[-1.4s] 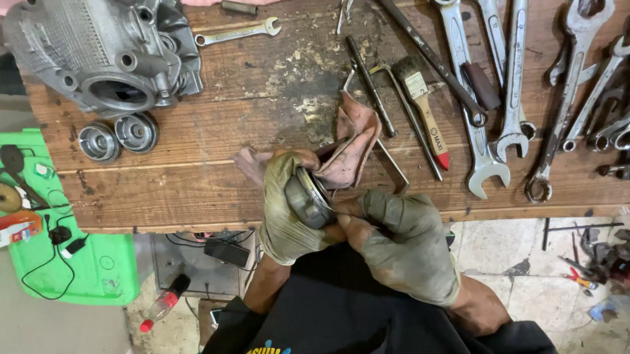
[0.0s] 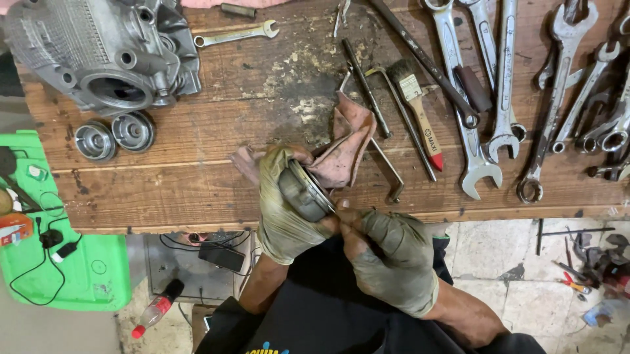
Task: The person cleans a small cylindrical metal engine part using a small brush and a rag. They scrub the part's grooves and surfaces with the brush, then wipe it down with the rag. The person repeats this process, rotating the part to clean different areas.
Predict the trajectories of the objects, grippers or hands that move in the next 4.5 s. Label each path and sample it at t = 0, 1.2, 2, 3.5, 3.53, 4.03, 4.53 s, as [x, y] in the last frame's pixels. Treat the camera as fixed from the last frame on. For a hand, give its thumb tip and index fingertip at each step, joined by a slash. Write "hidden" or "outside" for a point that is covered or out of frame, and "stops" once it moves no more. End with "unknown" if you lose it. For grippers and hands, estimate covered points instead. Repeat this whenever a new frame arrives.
round metal engine cover: [305, 192] [313, 192] [316, 196] [318, 193] [319, 193] [325, 199] [327, 199]
thin brass-handled cleaning tool: hidden [407, 210] [402, 181] [399, 191] [399, 192] [404, 183] [416, 193]
left hand: [333, 216]/[301, 156] [320, 223]/[309, 157] [331, 201]/[321, 147] [329, 204]/[329, 156] [329, 205]/[329, 157] [339, 211]/[335, 161] [348, 227]/[342, 161]
right hand: [344, 227]/[345, 213] [373, 275]/[388, 163] [351, 181]/[362, 181] [343, 181]/[358, 180] [347, 179]/[360, 180] [378, 167]/[365, 194] [379, 184]/[375, 203]

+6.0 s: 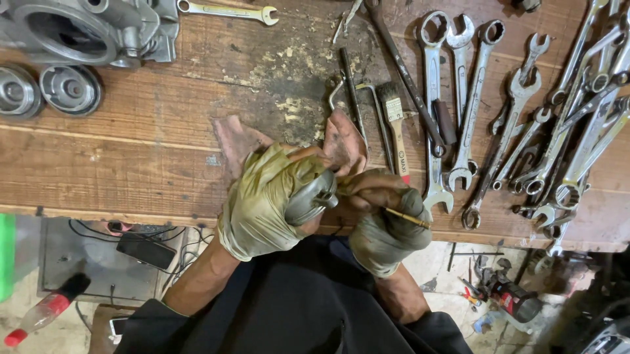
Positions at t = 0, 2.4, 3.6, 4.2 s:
round metal engine cover: [312, 198] [322, 199] [332, 200] [319, 203]
thin brass-handled cleaning tool: [401, 215] [388, 258] [363, 282] [403, 235]
left hand: [319, 205]/[321, 159] [337, 202]/[326, 160] [345, 196]/[332, 161] [328, 208]/[322, 165]
right hand: [390, 193]/[356, 206] [390, 208]/[398, 218] [356, 239]/[352, 217] [381, 196]/[378, 189]

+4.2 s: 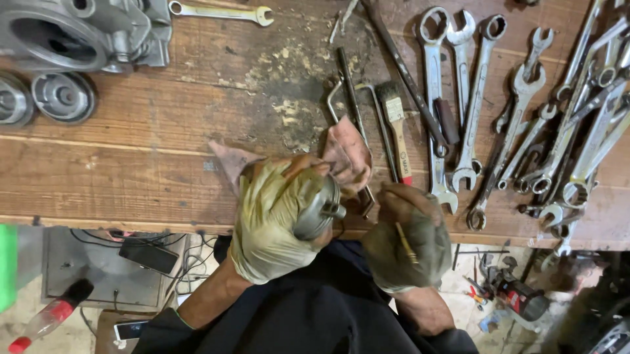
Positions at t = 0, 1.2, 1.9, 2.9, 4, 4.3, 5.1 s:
round metal engine cover: [319, 208] [283, 191] [280, 191] [281, 189] [285, 186] [293, 175] [300, 163]
thin brass-handled cleaning tool: [405, 241] [365, 236] [379, 197] [381, 209] [364, 206] [358, 235] [356, 247]
left hand: [328, 213]/[321, 170] [296, 204]/[303, 155] [293, 207]/[306, 159] [283, 223]/[297, 168] [302, 208]/[303, 157] [317, 199]/[309, 142] [318, 162]/[311, 121]
right hand: [381, 201]/[379, 194] [352, 174]/[353, 165] [349, 182]/[334, 200] [335, 195]/[339, 212] [312, 176]/[321, 185] [331, 210]/[332, 179] [320, 204]/[317, 197]

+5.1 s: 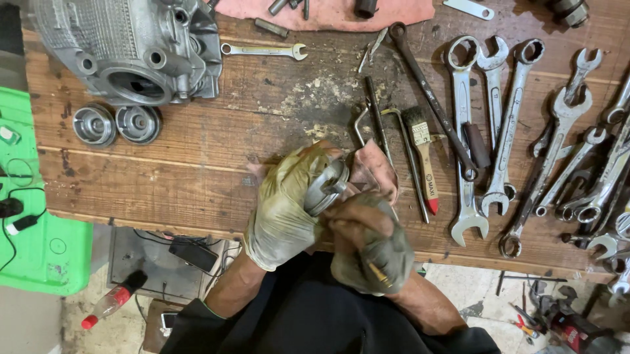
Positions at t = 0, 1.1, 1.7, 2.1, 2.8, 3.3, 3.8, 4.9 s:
round metal engine cover: [326, 187] [322, 192] [322, 198] [329, 187] [330, 180] [328, 179] [263, 183] [277, 175]
thin brass-handled cleaning tool: [374, 269] [400, 218] [401, 204] [383, 231] [379, 227] [393, 212] [363, 143] [319, 157]
left hand: [343, 187]/[337, 148] [341, 192]/[332, 165] [335, 218]/[325, 187] [316, 200]/[331, 167] [317, 199]/[331, 157] [318, 193]/[329, 158] [276, 200]/[227, 164] [238, 164]/[292, 147]
right hand: [342, 227]/[340, 220] [365, 181]/[358, 186] [363, 180]/[372, 184] [345, 204]/[349, 209] [346, 195]/[347, 204] [362, 178]/[367, 187] [358, 173]/[361, 163] [482, 144]/[488, 124]

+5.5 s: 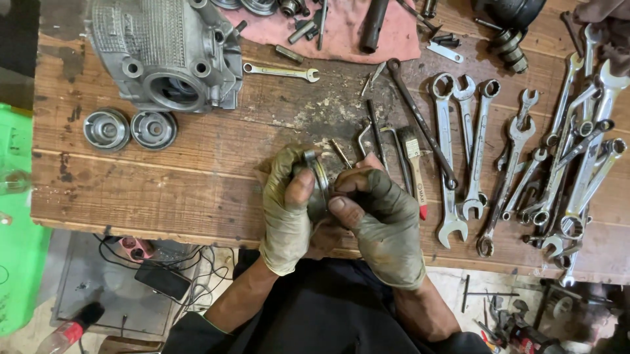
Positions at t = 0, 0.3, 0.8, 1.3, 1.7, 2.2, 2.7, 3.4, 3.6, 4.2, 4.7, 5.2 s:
folded dark brown sandpaper: [335, 195] [327, 176] [331, 182] [336, 201] [336, 193] [338, 192] [330, 213] [327, 178] [325, 215] [321, 202] [326, 175] [341, 127]
left hand: [309, 172]/[317, 153] [315, 173]/[321, 159] [311, 172]/[318, 155] [313, 173]/[318, 156] [317, 175]/[322, 160] [314, 181]/[325, 167] [304, 174]/[310, 155] [315, 178]/[325, 167] [294, 176]/[311, 162] [299, 169]/[292, 149] [308, 187]/[302, 153] [318, 189]/[318, 155]
right hand: [332, 200]/[341, 200] [324, 186]/[335, 186] [323, 186]/[334, 185] [337, 201]/[345, 194] [334, 194]/[341, 194] [337, 196]/[338, 202] [321, 212]/[329, 209] [328, 181]/[332, 182] [320, 214]/[329, 208] [317, 203]/[325, 200] [328, 183]/[329, 192] [339, 133]/[347, 138]

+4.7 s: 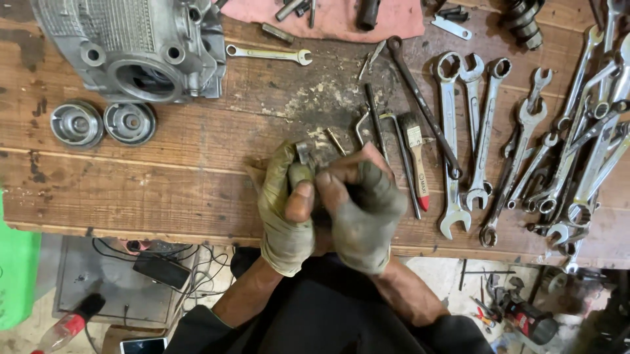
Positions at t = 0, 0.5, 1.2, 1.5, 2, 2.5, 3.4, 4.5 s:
round metal engine cover: [303, 177] [314, 185] [286, 175] [302, 179] [299, 180] [309, 179] [305, 176] [312, 184]
folded dark brown sandpaper: [321, 172] [337, 119] outside outside [311, 143] [325, 181] [325, 207] [333, 205]
left hand: [302, 183]/[296, 146] [313, 188]/[313, 148] [286, 172]/[296, 142] [296, 177]/[305, 144] [286, 177]/[294, 144] [317, 180]/[312, 155] [286, 170]/[306, 144] [312, 169]/[317, 158]
right hand: [323, 180]/[325, 190] [335, 126]/[343, 132] outside outside [310, 145]/[314, 139] [321, 186]/[329, 186] [318, 203]/[334, 201] [331, 204]/[338, 203]

